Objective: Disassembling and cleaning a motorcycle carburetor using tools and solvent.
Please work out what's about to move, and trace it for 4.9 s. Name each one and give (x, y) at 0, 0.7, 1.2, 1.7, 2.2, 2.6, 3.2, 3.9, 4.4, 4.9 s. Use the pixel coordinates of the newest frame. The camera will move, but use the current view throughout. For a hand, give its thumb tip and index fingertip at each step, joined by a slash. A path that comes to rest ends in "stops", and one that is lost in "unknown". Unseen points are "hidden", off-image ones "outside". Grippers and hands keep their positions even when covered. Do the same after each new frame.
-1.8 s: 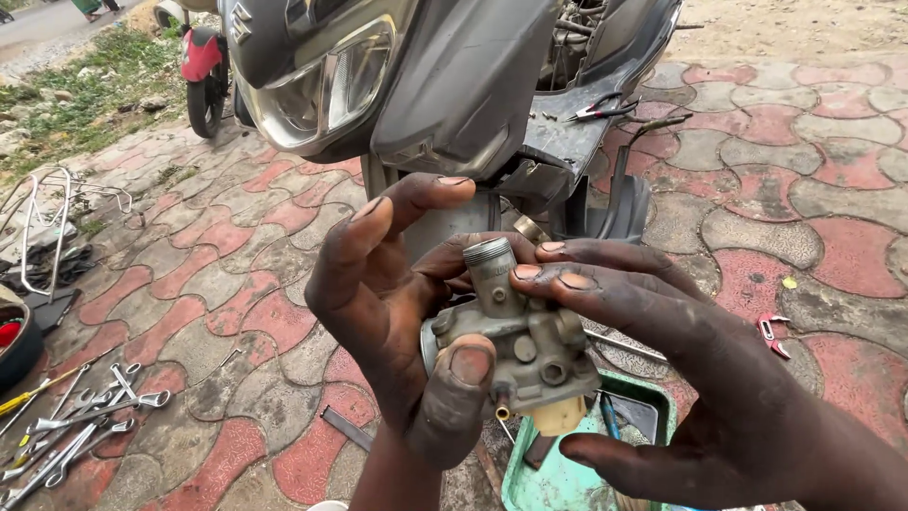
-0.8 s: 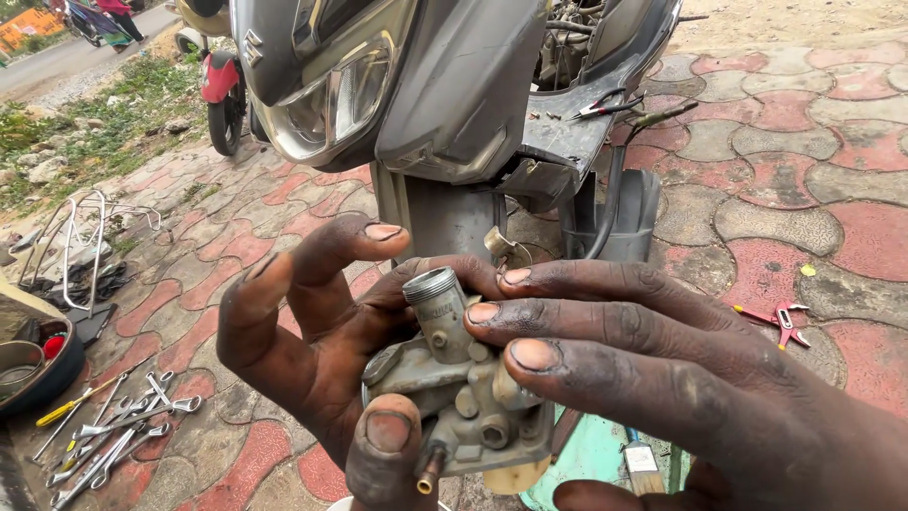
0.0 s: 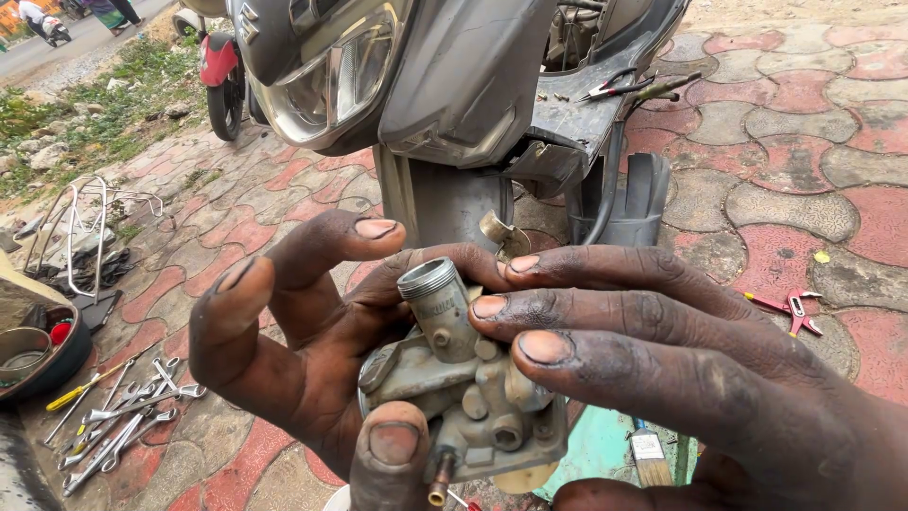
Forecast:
grey carburetor body with cream float: (465, 386) (458, 401) (460, 395) (461, 364) (516, 288) (519, 295) (506, 413) (336, 351) (266, 358) (245, 368)
left hand: (399, 392)/(252, 276) (396, 402)/(251, 284) (395, 404)/(264, 276) (406, 378)/(324, 251) (477, 254)/(463, 200) (467, 254)/(481, 215) (414, 319)/(466, 311) (230, 366)/(176, 185) (68, 388)/(62, 152) (87, 386)/(58, 159)
right hand: (581, 509)/(536, 337) outside/(526, 351) (562, 494)/(526, 347) (552, 460)/(527, 297) (592, 287)/(564, 197) (592, 293)/(569, 212) (655, 445)/(615, 360) (466, 466)/(391, 242) (431, 460)/(354, 193) outside/(355, 210)

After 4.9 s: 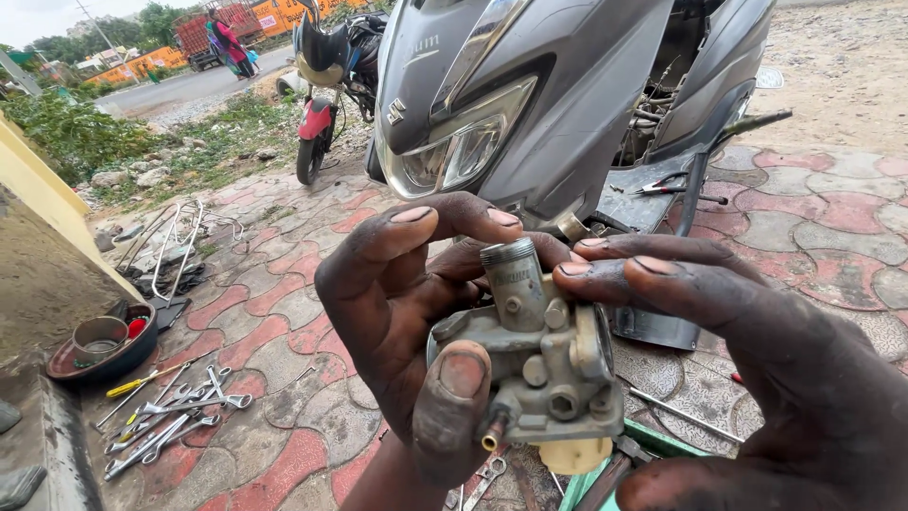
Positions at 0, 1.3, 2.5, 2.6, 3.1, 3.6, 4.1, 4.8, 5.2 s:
grey carburetor body with cream float: (531, 362) (541, 355) (524, 357) (525, 360) (522, 363) (526, 368) (526, 366) (517, 368) (514, 423)
left hand: (466, 352)/(408, 214) (486, 352)/(425, 233) (460, 363)/(384, 236) (459, 363)/(385, 235) (456, 367)/(383, 236) (460, 371)/(384, 235) (471, 373)/(391, 245) (456, 366)/(382, 245) (482, 393)/(493, 359)
right hand: (639, 509)/(632, 274) (645, 474)/(627, 269) (596, 496)/(603, 289) (602, 477)/(610, 288) outside/(600, 285) (612, 479)/(613, 287) (600, 482)/(617, 301) (612, 489)/(616, 302) (719, 345)/(702, 217)

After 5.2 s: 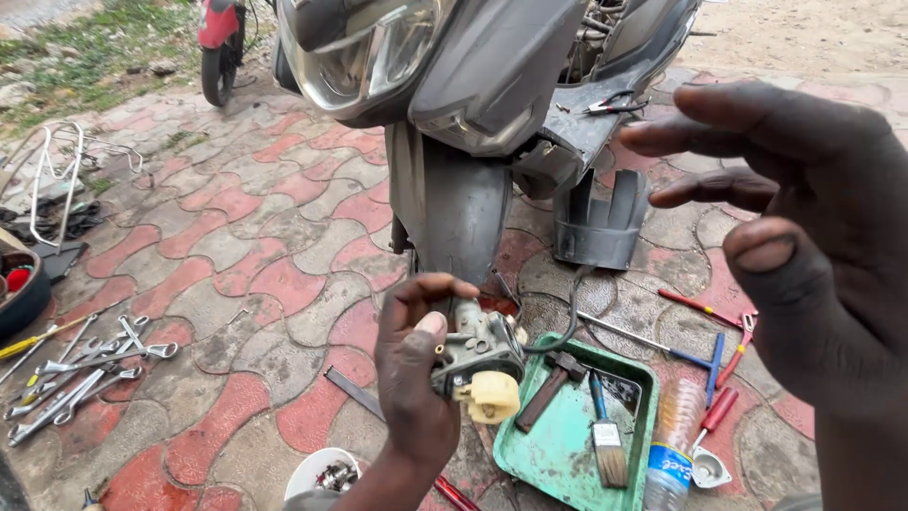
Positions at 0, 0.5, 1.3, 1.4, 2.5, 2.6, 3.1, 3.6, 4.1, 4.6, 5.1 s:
grey carburetor body with cream float: (477, 362) (510, 442) (384, 383) (420, 384) (463, 435) (464, 434) (451, 431) stops
silver metal float bowl: (709, 470) (709, 470) (709, 470) (709, 470) (709, 470) (709, 470) (709, 470) (710, 463) (615, 395) (548, 424) (553, 425)
clear plastic bottle with blue label: (674, 443) (674, 443) (674, 443) (674, 443) (674, 443) (674, 443) (674, 443) (674, 443) (674, 443) (676, 447) (694, 433)
left hand: (431, 325)/(442, 288) (482, 417)/(524, 429) (359, 350)/(404, 345) (406, 345)/(428, 356) (456, 416)/(441, 433) (456, 420)/(441, 430) (445, 394)/(434, 404) (558, 397)/(547, 392) (565, 382)/(573, 394) (539, 382)/(570, 403) (537, 390)/(570, 415)
right hand: (724, 250)/(703, 96) (686, 374)/(712, 390) (739, 381)/(747, 375) (735, 413)/(747, 411) (660, 406)/(656, 385) (659, 407)/(657, 385) (703, 399)/(708, 386) (703, 491)/(721, 443) (606, 412)/(623, 373) (682, 431)/(720, 433) (685, 423)/(693, 439)

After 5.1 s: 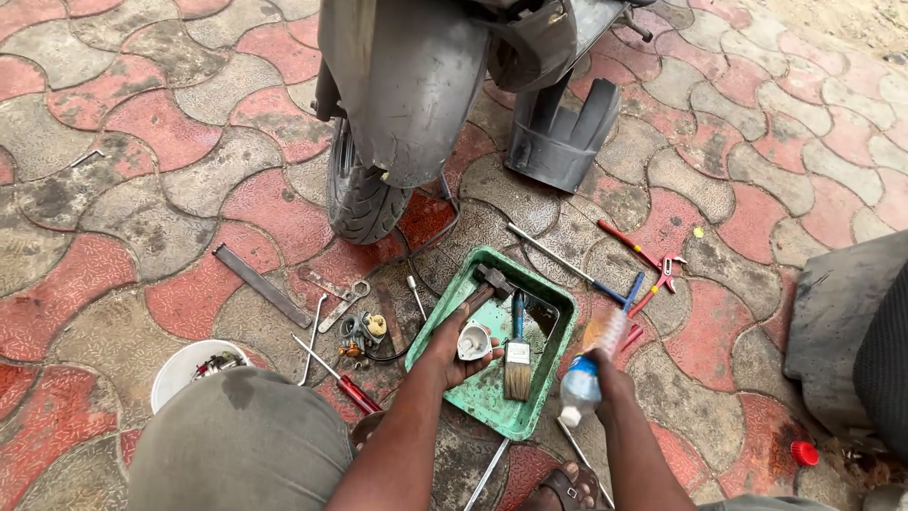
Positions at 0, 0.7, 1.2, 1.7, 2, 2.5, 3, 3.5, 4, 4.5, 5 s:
silver metal float bowl: (474, 342) (479, 343) (479, 333) (487, 333) (488, 326) (482, 337) (484, 332) (492, 328) (489, 327) (496, 326) (494, 333)
clear plastic bottle with blue label: (593, 363) (605, 321) (591, 321) (591, 321) (596, 319) (587, 321) (596, 316) (603, 316) (606, 313) stops
left hand: (462, 305)/(487, 333) (484, 314)/(489, 316) (482, 337)/(484, 325) (488, 341)/(497, 320) (488, 331)/(482, 315) (491, 341)/(491, 323) (484, 335)/(488, 316) (495, 346)/(500, 312) (507, 323)/(494, 312) (477, 309)/(502, 310) (497, 306)/(501, 323)
right hand: (586, 353)/(586, 366) (562, 337)/(581, 318) (554, 335)/(582, 313) (552, 339)/(580, 317) (557, 336)/(583, 314) (549, 340)/(574, 318) (553, 337)/(581, 315) (558, 335)/(585, 314) (561, 331)/(588, 314) (563, 327)/(594, 310) (559, 328)/(587, 308)

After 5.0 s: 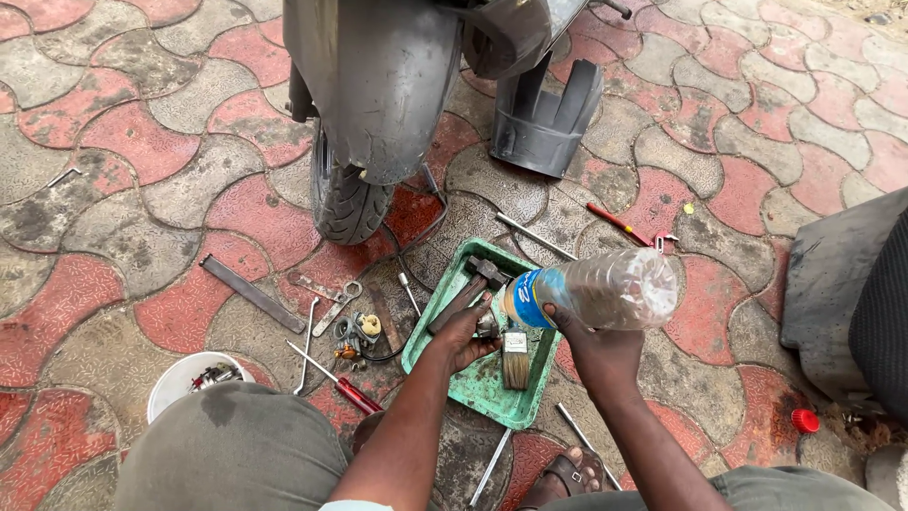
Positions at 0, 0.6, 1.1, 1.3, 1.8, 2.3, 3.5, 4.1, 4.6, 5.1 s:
silver metal float bowl: (488, 324) (495, 317) (500, 326) (500, 325) (502, 323) (494, 323) (518, 338) (542, 274) (565, 289) (586, 321)
clear plastic bottle with blue label: (593, 294) (588, 300) (598, 298) (603, 294) (623, 290) (628, 290) (620, 393) (592, 401) (565, 422) (565, 422)
left hand: (490, 297)/(495, 313) (484, 302)/(503, 321) (488, 303)/(500, 326) (488, 304)/(507, 317) (514, 343)/(504, 310) (491, 297)/(491, 306) (528, 349)/(516, 316) (527, 275)/(567, 255) (537, 273)/(585, 259) (556, 303)/(593, 282)
right hand: (549, 314)/(576, 292) (560, 313)/(583, 292) (567, 310)/(595, 289) (565, 309)/(595, 288) (581, 303)/(605, 290) (575, 304)/(604, 285) (599, 369)/(620, 389) (616, 343)/(663, 344) (650, 314)/(677, 313) (659, 298)/(665, 293)

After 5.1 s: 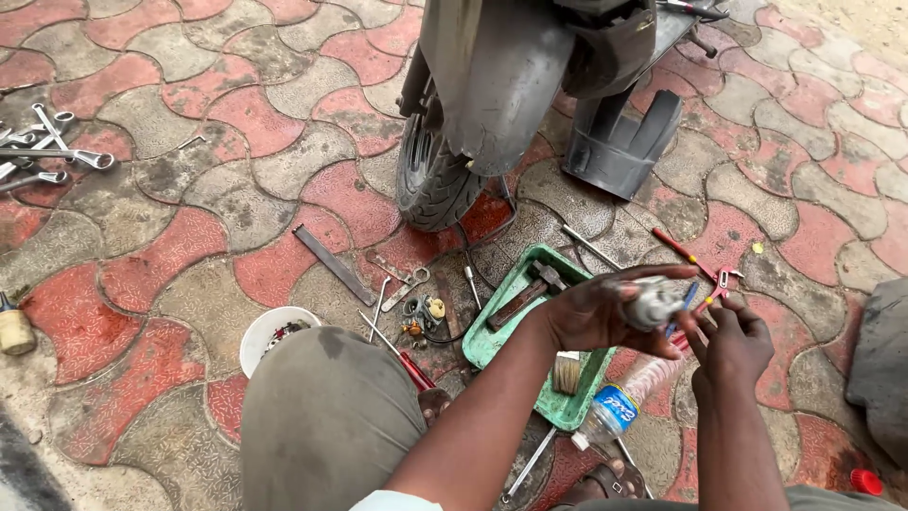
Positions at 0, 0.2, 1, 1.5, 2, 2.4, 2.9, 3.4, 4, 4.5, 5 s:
grey carburetor body with cream float: (424, 315) (424, 315) (424, 315) (424, 315) (428, 323) (419, 308) (536, 225) (596, 298) (586, 290) (581, 272) (573, 244)
silver metal float bowl: (651, 304) (673, 303) (868, 296) (630, 348) (670, 359) (744, 414) (635, 312) (704, 268) (657, 285) (612, 296) (607, 293)
left hand: (625, 281)/(660, 271) (549, 315)/(531, 321) (589, 220)/(581, 172) (405, 294)/(395, 299) (411, 309)/(404, 312) (397, 293)/(384, 299) (427, 207)/(462, 244) (495, 256)/(532, 302) (506, 251)/(537, 286) (521, 260)/(550, 285) (519, 258)/(538, 282)
right hand: (718, 304)/(725, 300) (731, 308)/(735, 305) (838, 293)/(776, 238) (617, 365)/(610, 322) (732, 342)/(645, 323) (801, 390)/(690, 368) (612, 341)/(639, 285) (756, 252)/(674, 233) (708, 263)/(627, 252) (649, 290)/(610, 277) (591, 309)/(623, 264)

